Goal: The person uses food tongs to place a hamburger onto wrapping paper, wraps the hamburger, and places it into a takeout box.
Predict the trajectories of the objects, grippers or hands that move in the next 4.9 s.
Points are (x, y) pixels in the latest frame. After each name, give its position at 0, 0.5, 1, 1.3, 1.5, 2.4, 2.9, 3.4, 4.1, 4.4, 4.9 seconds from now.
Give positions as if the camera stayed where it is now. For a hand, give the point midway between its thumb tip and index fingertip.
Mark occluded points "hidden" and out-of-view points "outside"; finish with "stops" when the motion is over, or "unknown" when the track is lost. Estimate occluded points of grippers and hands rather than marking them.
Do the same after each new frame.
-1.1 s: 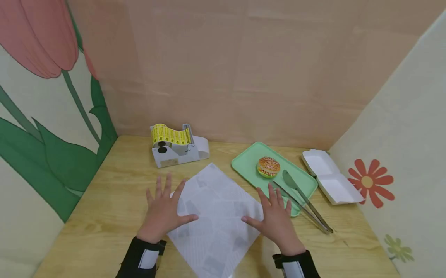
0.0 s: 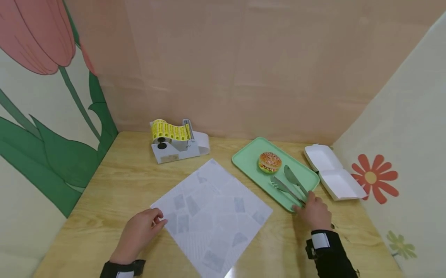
metal food tongs: (298, 193) (298, 194) (299, 195) (294, 196) (291, 193) (288, 191) (285, 196) (265, 210) (249, 216) stops
sesame hamburger: (270, 163) (270, 163) (270, 163) (270, 163) (270, 163) (268, 161) (257, 163) (226, 186) (209, 205) stops
right hand: (314, 201) (311, 196) (310, 194) (301, 189) (299, 186) (296, 188) (293, 192) (275, 211) (262, 219) stops

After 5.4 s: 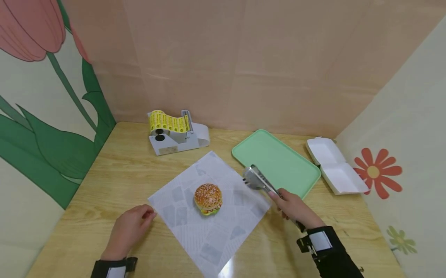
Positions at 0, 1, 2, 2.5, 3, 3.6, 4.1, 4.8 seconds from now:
metal food tongs: (275, 195) (303, 190) (313, 198) stops
left hand: (166, 215) (166, 216) (187, 194) (195, 179) (196, 177) (198, 172) stops
right hand: (283, 197) (318, 192) (263, 185) (257, 179) (252, 178) (250, 174) (240, 162) (221, 171)

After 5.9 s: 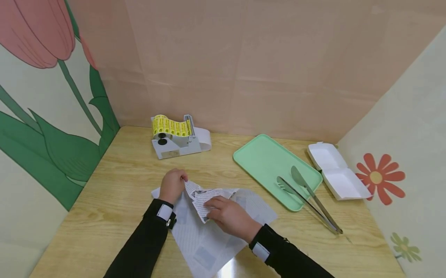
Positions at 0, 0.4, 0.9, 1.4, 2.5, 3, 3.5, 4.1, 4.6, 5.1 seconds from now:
printed wrapping paper: (211, 217) (209, 215) (209, 213) (209, 213) (211, 208) (211, 206) (211, 205) (210, 202) (209, 194) (209, 192)
left hand: (195, 181) (192, 178) (216, 185) (221, 196) (225, 195) (224, 189) (224, 191) (224, 189) (219, 195) (220, 184)
right hand: (221, 218) (224, 213) (222, 209) (225, 208) (256, 185) (232, 231) (228, 245) (228, 229) (229, 211) (229, 191)

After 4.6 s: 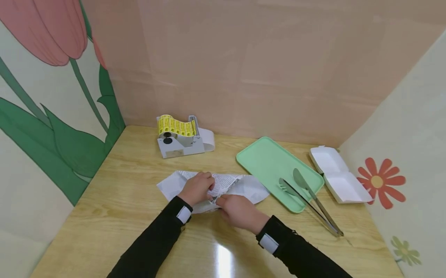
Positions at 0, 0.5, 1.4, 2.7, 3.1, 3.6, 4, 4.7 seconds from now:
left hand: (222, 194) (223, 183) (222, 174) (221, 175) (221, 178) (223, 179) (222, 181) (215, 186)
right hand: (233, 210) (233, 190) (231, 178) (220, 186) (220, 186) (220, 186) (224, 186) (222, 203)

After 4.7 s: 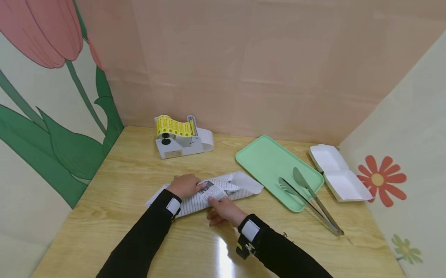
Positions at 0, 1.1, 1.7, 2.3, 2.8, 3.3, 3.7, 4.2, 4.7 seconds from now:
printed wrapping paper: (207, 194) (206, 203) (209, 204) (211, 206) (206, 204) (206, 204) (207, 203) (210, 204) (207, 209)
left hand: (214, 186) (207, 193) (216, 189) (231, 195) (222, 202) (220, 203) (221, 201) (226, 199) (230, 196)
right hand: (221, 203) (227, 195) (232, 194) (232, 189) (253, 176) (253, 176) (251, 169) (245, 162) (233, 171)

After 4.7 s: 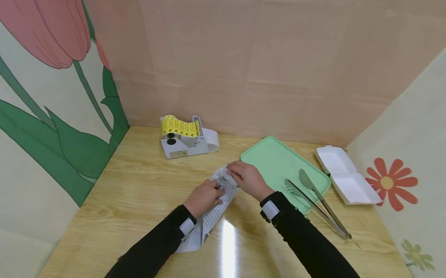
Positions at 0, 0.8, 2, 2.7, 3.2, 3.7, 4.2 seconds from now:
right hand: (239, 172) (233, 187) (236, 169) (239, 169) (236, 172) (234, 173) (230, 178)

